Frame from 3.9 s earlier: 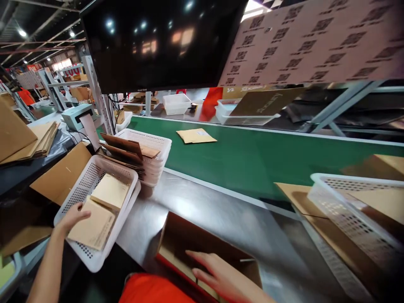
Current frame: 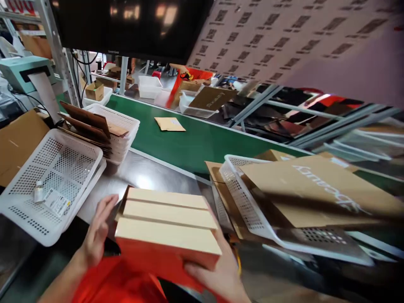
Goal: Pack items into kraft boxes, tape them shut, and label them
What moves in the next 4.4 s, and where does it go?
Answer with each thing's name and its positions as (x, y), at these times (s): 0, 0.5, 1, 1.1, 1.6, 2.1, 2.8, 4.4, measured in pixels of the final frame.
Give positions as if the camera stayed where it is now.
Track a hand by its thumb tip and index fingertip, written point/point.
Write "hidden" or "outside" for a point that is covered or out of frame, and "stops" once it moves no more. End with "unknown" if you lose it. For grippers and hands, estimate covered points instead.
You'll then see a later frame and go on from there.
small kraft shipping box: (124, 202) (124, 202) (124, 202) (124, 202) (170, 210) (156, 214) (152, 215) (160, 227)
cream and peach product box: (168, 244) (129, 225) (136, 219) (132, 218) (133, 221) (133, 221) hidden hidden
cream and peach product box: (168, 215) (126, 217) (138, 207) (135, 208) (150, 211) (150, 211) (150, 211) hidden
cream and peach product box: (167, 199) (143, 211) (140, 199) (144, 201) (144, 201) (144, 201) (144, 201) hidden
small bottle with white cap: (39, 193) (39, 193) (40, 185) (41, 190) (52, 176) (157, 217) hidden hidden
left hand: (110, 210)/(115, 194) (120, 201)/(123, 197) (43, 190)/(43, 187) (44, 195)/(36, 193) (61, 177)/(54, 176) (136, 210)/(129, 193) (147, 217)/(138, 206) (139, 208)/(145, 207)
right hand: (176, 253)/(188, 199) (126, 223)/(127, 198) (145, 216)/(150, 208) (141, 215)/(148, 205) (179, 206)/(174, 201) (181, 230)/(175, 222) unknown

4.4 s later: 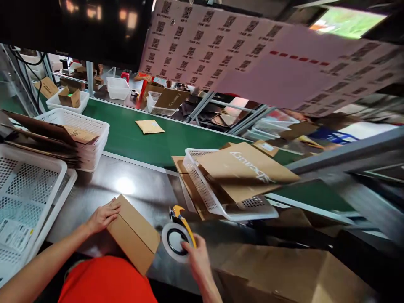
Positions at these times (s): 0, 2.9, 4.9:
white shipping label: (15, 235) hidden (34, 201)
left hand: (116, 215)/(122, 212) (124, 194)/(111, 204) (35, 211)/(38, 200)

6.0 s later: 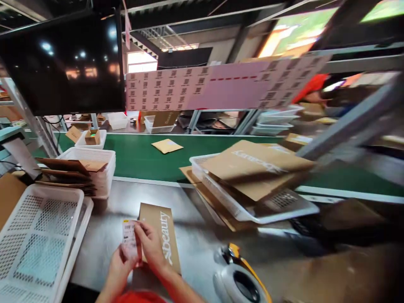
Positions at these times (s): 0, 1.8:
white shipping label: (131, 238) (148, 270)
left hand: (136, 253)/(131, 249) (149, 256)/(145, 260)
right hand: (134, 223)/(128, 224) (150, 259)/(148, 260)

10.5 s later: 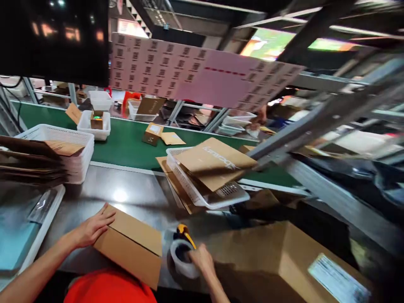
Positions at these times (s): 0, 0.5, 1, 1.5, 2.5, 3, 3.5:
yellow tape dispenser with clear tape: (184, 251) (138, 246) (138, 246) (141, 241) (129, 238) (125, 235) (167, 266)
larger kraft shipping box: (129, 245) (116, 240) (109, 229) (109, 229) (123, 246) (125, 245) (127, 243)
left hand: (106, 226)/(116, 218) (105, 224)/(115, 220) (111, 222)/(122, 233) (103, 214)/(103, 220) (98, 218)/(99, 225) unknown
right hand: (192, 250)/(196, 247) (158, 254)/(139, 242) (154, 252)/(133, 244) (152, 260)/(135, 241) (136, 252)/(123, 233) (134, 250)/(122, 233) (190, 290)/(170, 273)

